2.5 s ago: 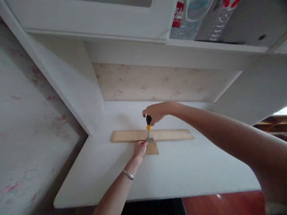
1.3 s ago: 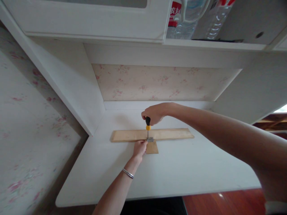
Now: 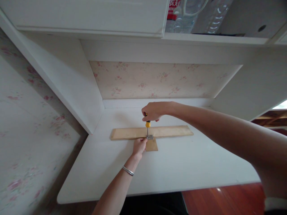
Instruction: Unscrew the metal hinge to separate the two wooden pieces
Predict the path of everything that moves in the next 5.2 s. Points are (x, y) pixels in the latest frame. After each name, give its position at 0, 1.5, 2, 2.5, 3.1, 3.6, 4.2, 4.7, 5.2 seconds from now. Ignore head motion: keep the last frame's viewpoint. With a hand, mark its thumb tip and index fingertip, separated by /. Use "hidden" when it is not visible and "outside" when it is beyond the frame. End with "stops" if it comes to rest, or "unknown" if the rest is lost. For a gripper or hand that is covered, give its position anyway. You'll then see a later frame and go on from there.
yellow and black screwdriver: (148, 124) (147, 125) (148, 124) (150, 124) (150, 123) (150, 124) (158, 119) (176, 136) (176, 145)
right hand: (147, 122)/(148, 120) (145, 124)/(146, 119) (149, 125)/(144, 119) (150, 123)/(147, 118) (151, 121)/(147, 117) (148, 119)/(150, 118) (166, 117)/(161, 115) (185, 139)/(184, 134) (184, 149)/(183, 145)

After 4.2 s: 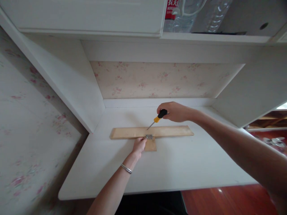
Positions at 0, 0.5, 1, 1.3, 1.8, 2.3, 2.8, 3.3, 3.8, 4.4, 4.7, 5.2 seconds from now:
yellow and black screwdriver: (157, 119) (175, 136) (175, 144) (175, 145) (176, 144) (180, 143) (183, 133) (164, 121) (160, 120) (154, 122) stops
small metal screw: (146, 137) hidden hidden hidden hidden hidden (111, 120) stops
left hand: (148, 138)/(148, 143) (145, 141)/(146, 141) (147, 140)/(149, 140) (149, 138)/(148, 139) (118, 121)/(117, 121) (114, 120)/(112, 121) (117, 128)/(116, 127) (147, 140)/(147, 141) (149, 138)/(147, 141) stops
right hand: (164, 116)/(159, 115) (183, 139)/(183, 134) (182, 148)/(183, 144) (183, 149)/(183, 145) (184, 148)/(183, 143) (189, 147)/(190, 143) (189, 121)/(187, 121) (166, 109)/(167, 113) (160, 110)/(162, 114) (150, 114)/(152, 118) (151, 117)/(155, 115) (150, 117)/(158, 118)

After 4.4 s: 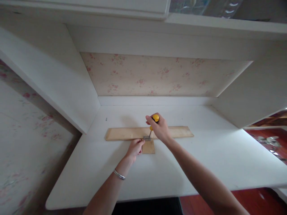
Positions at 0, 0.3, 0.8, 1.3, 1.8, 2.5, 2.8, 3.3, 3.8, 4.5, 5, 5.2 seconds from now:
left hand: (146, 141)/(144, 145) (146, 141)/(143, 146) (146, 141)/(144, 145) (145, 141)/(143, 146) (145, 141)/(143, 145) (145, 141)/(143, 146) (145, 141)/(143, 146) (146, 140)/(142, 146) (146, 140)/(142, 146) (146, 144)/(145, 138) (149, 143)/(148, 138) (148, 143)/(148, 138)
right hand: (148, 117)/(151, 120) (149, 119)/(154, 116) (148, 119)/(157, 121) (147, 117)/(156, 116) (150, 126)/(148, 116) (147, 124)/(151, 117) (149, 125)/(151, 117) (149, 121)/(156, 119) (149, 126)/(151, 117) (149, 123)/(149, 115) (149, 119)/(157, 119) (149, 123)/(153, 116)

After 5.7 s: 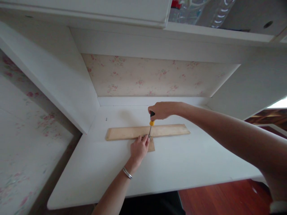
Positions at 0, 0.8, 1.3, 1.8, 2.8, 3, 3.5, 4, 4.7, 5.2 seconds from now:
right hand: (151, 120)/(153, 116) (151, 122)/(148, 113) (149, 117)/(152, 113) (154, 123)/(147, 115) (151, 122)/(146, 113) (151, 117)/(151, 116) (152, 122)/(146, 114) (146, 116)/(152, 115) (152, 120)/(144, 113) (152, 119)/(147, 113)

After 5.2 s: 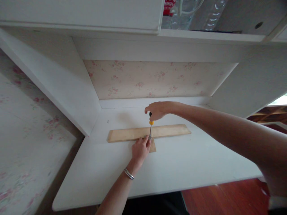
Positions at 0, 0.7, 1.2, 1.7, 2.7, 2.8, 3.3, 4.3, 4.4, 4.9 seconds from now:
yellow and black screwdriver: (152, 122) (159, 120) (179, 138) (177, 143) (175, 142) (175, 142) (175, 141) (170, 131) (168, 130) (164, 130)
small metal screw: (150, 137) (151, 137) hidden hidden (105, 123) stops
left hand: (150, 141)/(148, 137) (150, 141)/(149, 136) (152, 135)/(154, 138) (154, 134)/(152, 136) (105, 122)/(103, 124) (107, 123)/(106, 124) (108, 122)/(107, 123) (148, 140)/(147, 145) stops
right hand: (151, 120)/(147, 115) (168, 118)/(162, 116) (188, 143)/(187, 138) (185, 148)/(184, 144) (183, 148)/(182, 144) (183, 148)/(182, 144) (182, 147)/(182, 144) (177, 122)/(178, 123) (174, 121)/(175, 122) (167, 121)/(168, 122)

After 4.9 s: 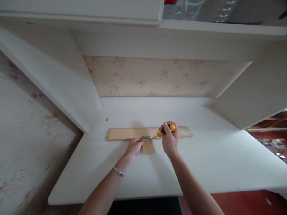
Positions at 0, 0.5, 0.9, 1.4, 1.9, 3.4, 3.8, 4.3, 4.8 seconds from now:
yellow and black screwdriver: (161, 133) (159, 134) (153, 130) (148, 130) stops
right hand: (165, 124)/(167, 125) (162, 126)/(164, 126) (151, 126)/(156, 124) (150, 131)/(149, 126) (142, 127)/(148, 130) (147, 124)/(152, 119) (150, 127)/(149, 120) (149, 126)/(147, 122) (148, 127)/(148, 123)

